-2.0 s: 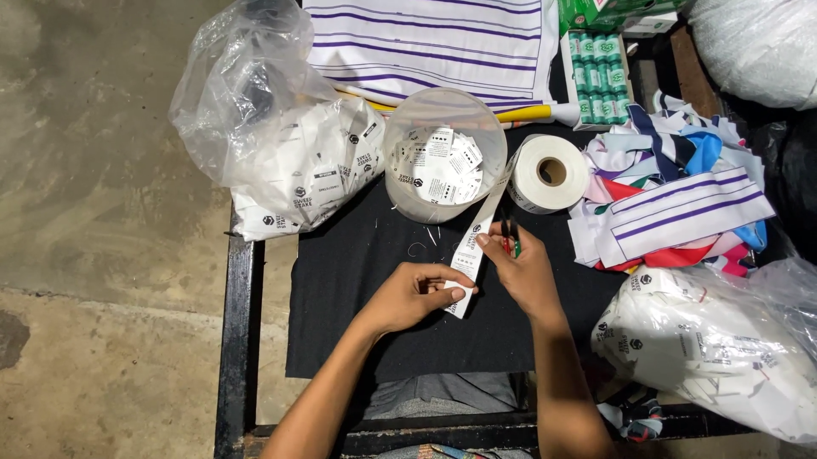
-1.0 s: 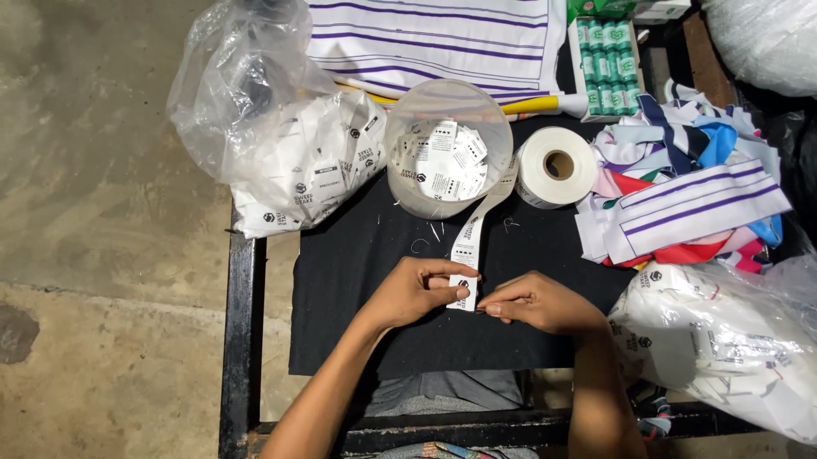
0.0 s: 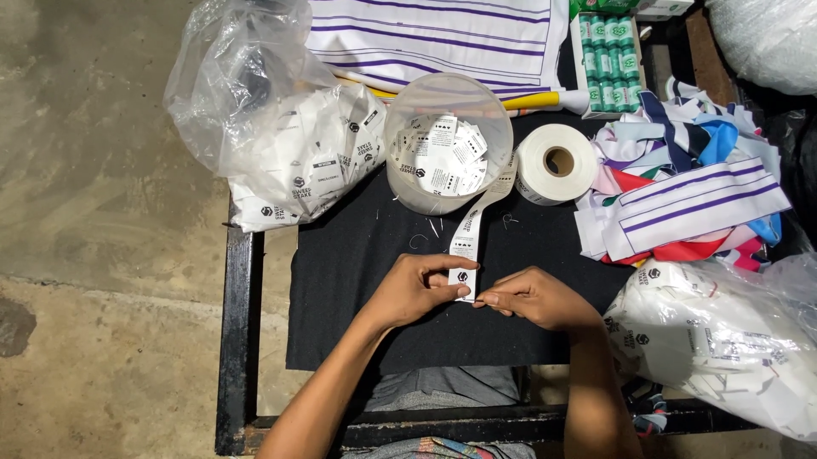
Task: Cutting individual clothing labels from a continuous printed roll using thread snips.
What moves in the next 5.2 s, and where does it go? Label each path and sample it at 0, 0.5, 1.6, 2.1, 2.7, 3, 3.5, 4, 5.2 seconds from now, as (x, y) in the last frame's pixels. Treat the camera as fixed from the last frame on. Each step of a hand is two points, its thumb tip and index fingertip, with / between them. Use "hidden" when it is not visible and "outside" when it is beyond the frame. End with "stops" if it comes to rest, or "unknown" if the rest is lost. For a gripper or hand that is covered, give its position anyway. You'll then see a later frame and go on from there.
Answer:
left hand: (461, 293)/(468, 266) (461, 292)/(468, 266) (461, 293)/(468, 269) (461, 293)/(469, 268) (461, 292)/(468, 269) (461, 291)/(468, 269) (462, 292)/(470, 269) (463, 291)/(470, 268) (439, 284)/(472, 262)
right hand: (482, 296)/(502, 323) (483, 293)/(490, 319) (482, 295)/(476, 313) (480, 293)/(487, 318) (478, 294)/(485, 319) (479, 294)/(478, 315) (476, 293)/(495, 320) (478, 295)/(470, 311) (493, 289)/(491, 315)

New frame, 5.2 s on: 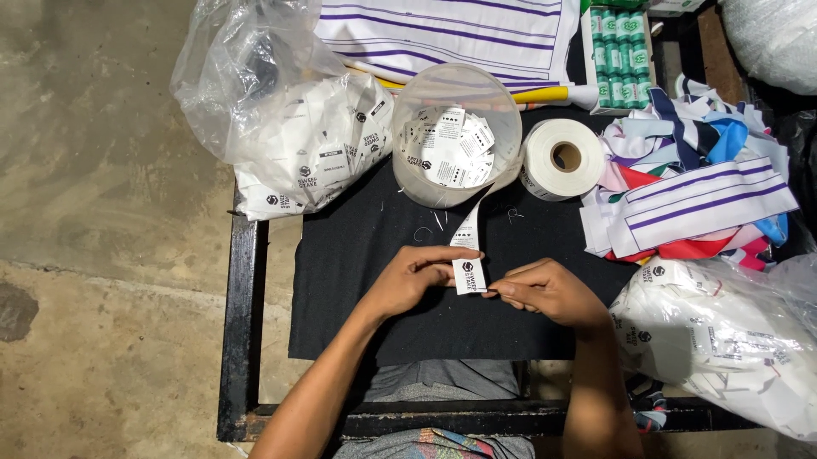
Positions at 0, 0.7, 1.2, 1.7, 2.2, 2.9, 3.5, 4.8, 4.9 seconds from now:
red and green thread snips: (495, 291) (510, 275) (553, 223) (593, 212) (548, 241) (494, 259) (494, 261) stops
white printed label roll: (563, 159) (563, 159) (553, 172) (571, 149) stops
small bunch of white clothing labels: (468, 275) (458, 287) (448, 299) (513, 384) (452, 259) (449, 259) stops
left hand: (444, 278)/(477, 256) (465, 262)/(468, 252) (456, 297)/(462, 289) (531, 385)/(501, 383) (473, 266)/(459, 274) (466, 261)/(456, 243) (474, 267)/(470, 263) (465, 260)/(472, 260) (464, 261)/(471, 261)
right hand: (498, 284)/(495, 310) (521, 274)/(495, 272) (546, 225)/(544, 220) (583, 215)/(589, 225) (534, 235)/(538, 229) (485, 262)/(473, 249) (488, 264)/(473, 249) (478, 261)/(466, 252) (479, 261)/(465, 253)

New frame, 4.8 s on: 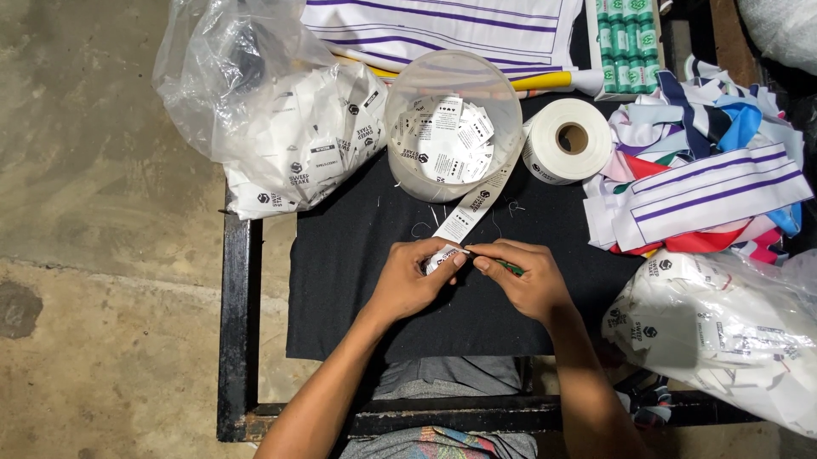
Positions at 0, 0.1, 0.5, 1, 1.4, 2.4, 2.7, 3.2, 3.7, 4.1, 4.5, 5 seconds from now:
red and green thread snips: (498, 261) (498, 262) (497, 262) (497, 263) (496, 262) (495, 262) (494, 262) (497, 258) (504, 263) (521, 281) (512, 279) (495, 266)
small bunch of white clothing labels: (443, 260) (443, 261) (442, 261) (443, 260) (441, 260) (442, 261) (440, 260) (443, 261) (447, 268) (445, 261) (419, 267) (440, 312)
left hand: (462, 259)/(470, 259) (462, 259)/(469, 259) (460, 261)/(466, 262) (458, 258)/(465, 264) (459, 259)/(464, 265) (461, 257)/(466, 267) (461, 259)/(464, 267) (462, 257)/(469, 262) (465, 263)/(474, 265) (450, 257)/(460, 268) (414, 261)/(427, 275) (442, 311)/(472, 311)
right hand: (477, 259)/(464, 249) (478, 259)/(463, 251) (476, 259)/(461, 251) (477, 258)/(462, 252) (475, 257)/(460, 251) (475, 255)/(460, 249) (475, 256)/(459, 250) (480, 254)/(464, 245) (481, 259)/(473, 257) (504, 292)/(498, 306) (484, 292)/(475, 296) (471, 265)/(471, 284)

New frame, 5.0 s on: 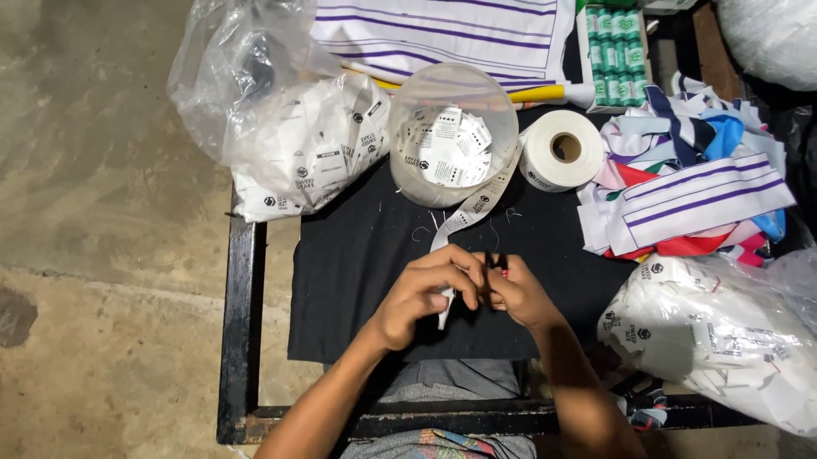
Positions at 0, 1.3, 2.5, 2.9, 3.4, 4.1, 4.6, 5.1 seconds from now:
red and green thread snips: (495, 268) (519, 259) (512, 258) (497, 264) stops
small bunch of white clothing labels: (444, 306) (445, 297) (447, 278) stops
left hand: (446, 304)/(474, 306) (447, 268)/(453, 254) (449, 257)/(441, 221) (454, 265)/(454, 245) (459, 267)/(463, 244) stops
right hand: (472, 266)/(472, 285) (487, 256)/(475, 247) (505, 254)/(485, 236) (487, 267)/(467, 253) (480, 263)/(462, 248) (477, 263)/(456, 250) stops

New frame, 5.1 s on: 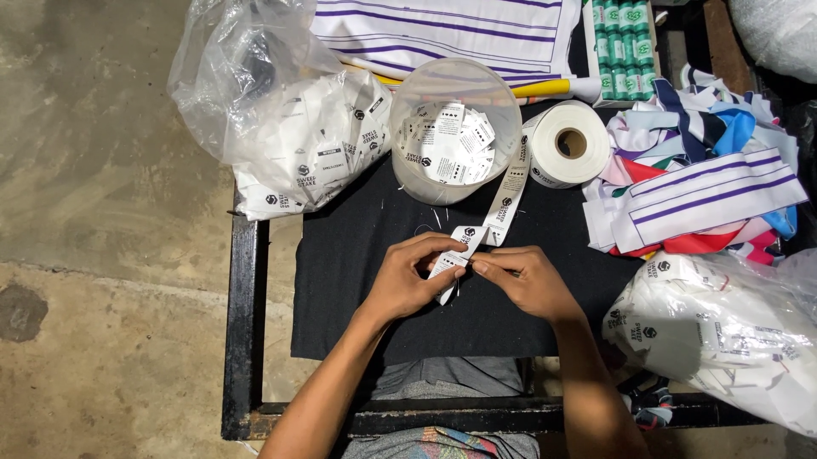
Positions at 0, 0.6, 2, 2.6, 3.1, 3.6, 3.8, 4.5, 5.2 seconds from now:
red and green thread snips: (492, 264) (490, 263) (490, 266) (489, 267) (488, 266) (507, 257) (483, 266) (491, 267) (590, 233)
small bunch of white clothing labels: (447, 275) (448, 274) (451, 277) (452, 279) (452, 279) (448, 265) (437, 268) (431, 242) (399, 221)
left hand: (461, 270)/(466, 248) (461, 272)/(466, 250) (465, 275)/(470, 253) (468, 279)/(473, 256) (468, 279)/(475, 253) (460, 266)/(436, 201) (449, 250)/(431, 206) (446, 245)/(448, 216) (415, 224)/(420, 220)
right hand: (475, 263)/(453, 250) (473, 263)/(452, 251) (475, 267)/(456, 256) (476, 266)/(457, 262) (471, 261)/(452, 264) (472, 272)/(467, 251) (450, 274)/(448, 267) (460, 269)/(453, 264) (563, 218)/(553, 212)

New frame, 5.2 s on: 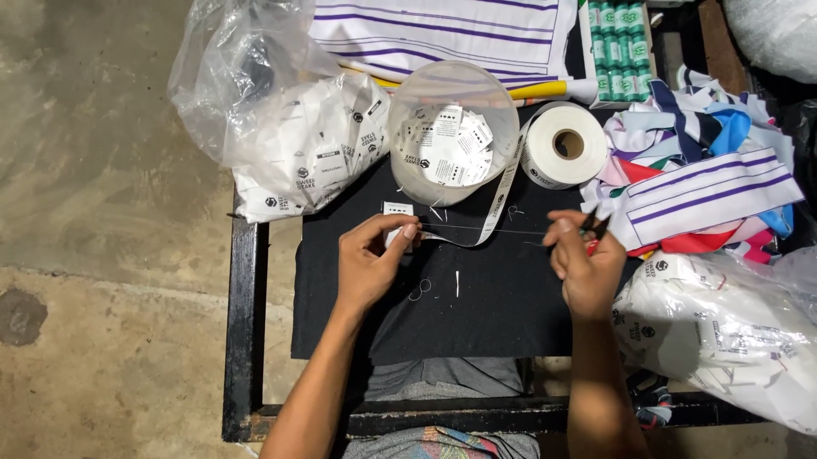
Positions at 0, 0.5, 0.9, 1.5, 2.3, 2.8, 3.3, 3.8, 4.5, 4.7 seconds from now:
red and green thread snips: (588, 233) (516, 257) (469, 271) (541, 246) (475, 261) (483, 261) (483, 261) (481, 262) (492, 258) (493, 262)
small bunch of white clothing labels: (398, 223) (415, 225) (426, 235) (429, 237) (433, 251) (433, 254) (436, 252) (438, 255) (435, 251) (445, 255)
left hand: (414, 226)/(419, 222) (425, 233)/(435, 231) (436, 250)/(448, 241) (438, 252)/(450, 249) (450, 253)/(450, 226) (443, 247)/(452, 230) (443, 253)/(455, 229) (444, 258)/(457, 235) (445, 251)/(450, 220) (454, 266)/(452, 214)
right hand: (561, 219)/(552, 213) (506, 262)/(485, 237) (474, 255)/(448, 267) (564, 219)/(531, 218) (467, 264)/(452, 253) (465, 258)/(458, 248) (467, 257)/(468, 242) (468, 262)/(464, 247) (474, 254)/(471, 239) (474, 257)/(472, 241)

